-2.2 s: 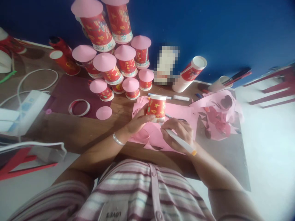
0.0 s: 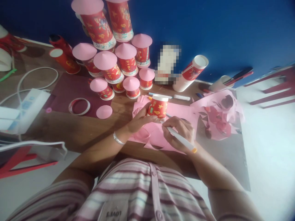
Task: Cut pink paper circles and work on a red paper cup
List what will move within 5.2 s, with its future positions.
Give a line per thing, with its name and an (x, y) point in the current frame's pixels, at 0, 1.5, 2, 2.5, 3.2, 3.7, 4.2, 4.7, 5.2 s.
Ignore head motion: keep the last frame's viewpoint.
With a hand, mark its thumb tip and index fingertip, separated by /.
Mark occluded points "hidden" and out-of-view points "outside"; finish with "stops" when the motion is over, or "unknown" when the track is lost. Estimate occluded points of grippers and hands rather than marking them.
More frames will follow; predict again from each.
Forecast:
white marker with orange end: (182, 139) (176, 151) (177, 149) (179, 142) (177, 141) stops
left hand: (158, 117)/(159, 106) (157, 112)/(157, 104) (153, 104)/(157, 102) (156, 109)/(158, 104) (156, 110)/(158, 106) stops
right hand: (165, 124)/(165, 128) (160, 136)/(159, 141) (161, 132)/(159, 138) (164, 126)/(163, 130) stops

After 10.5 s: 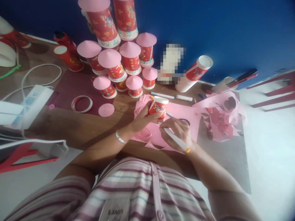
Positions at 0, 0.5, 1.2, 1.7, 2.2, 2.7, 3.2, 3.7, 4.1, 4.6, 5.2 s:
left hand: (163, 112)/(160, 106) (163, 112)/(159, 105) (157, 105)/(158, 101) (155, 105)/(157, 100) (156, 106)/(157, 101) (157, 107)/(157, 102) (157, 107)/(157, 102) (158, 108)/(157, 102) (158, 108)/(157, 102) (159, 109)/(158, 103) (161, 111)/(158, 104)

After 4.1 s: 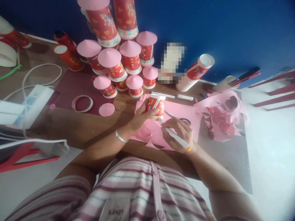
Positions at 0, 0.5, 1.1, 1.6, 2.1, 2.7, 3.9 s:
left hand: (158, 108)/(158, 102) (160, 109)/(158, 103) (162, 111)/(159, 103) (162, 111)/(159, 104) (162, 111)/(159, 103) (162, 110)/(158, 103) (154, 103)/(158, 103)

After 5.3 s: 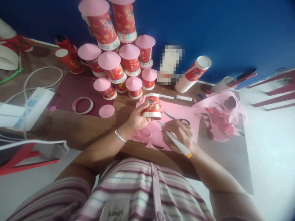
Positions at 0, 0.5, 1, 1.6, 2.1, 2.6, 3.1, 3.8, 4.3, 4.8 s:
red patterned paper cup: (152, 106) (151, 106) (154, 108) (154, 120) (154, 113) (158, 111) (154, 110) (156, 109) stops
white marker with orange end: (177, 143) (178, 144) (173, 142) (173, 128) (166, 128) (173, 121) (170, 124) (172, 123) stops
left hand: (149, 101)/(156, 102) (147, 101)/(156, 100) (152, 102)/(155, 101) (154, 104)/(154, 97) (149, 99)/(152, 95) (154, 106)/(159, 99) (153, 103)/(156, 96) (154, 105)/(159, 102) stops
right hand: (164, 129)/(162, 130) (163, 130)/(161, 130) (160, 131)/(158, 131) (163, 124)/(159, 122) (161, 122)/(157, 122) (165, 117)/(166, 116) (163, 119)/(163, 120) (165, 117)/(165, 120) stops

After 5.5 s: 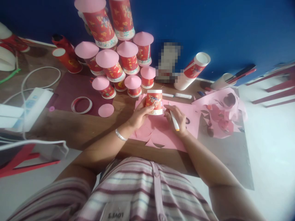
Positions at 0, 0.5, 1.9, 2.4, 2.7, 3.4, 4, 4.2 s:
red patterned paper cup: (154, 103) (155, 106) (157, 112) stops
white marker with orange end: (174, 119) (179, 113) (179, 102) (178, 101) (171, 102) (168, 101) stops
left hand: (154, 106)/(156, 98) (160, 115)/(156, 99) (161, 99)/(160, 98) (163, 100)/(162, 100) (161, 101)/(159, 101) (156, 98)/(157, 99) (158, 100)/(159, 98) (159, 100)/(159, 100)
right hand: (165, 112)/(163, 108) (171, 107)/(170, 100) (176, 101)/(175, 103) (174, 100)/(173, 101) (175, 99)/(173, 103) (166, 81)/(163, 73) (175, 97)/(173, 97) (175, 102)/(173, 103)

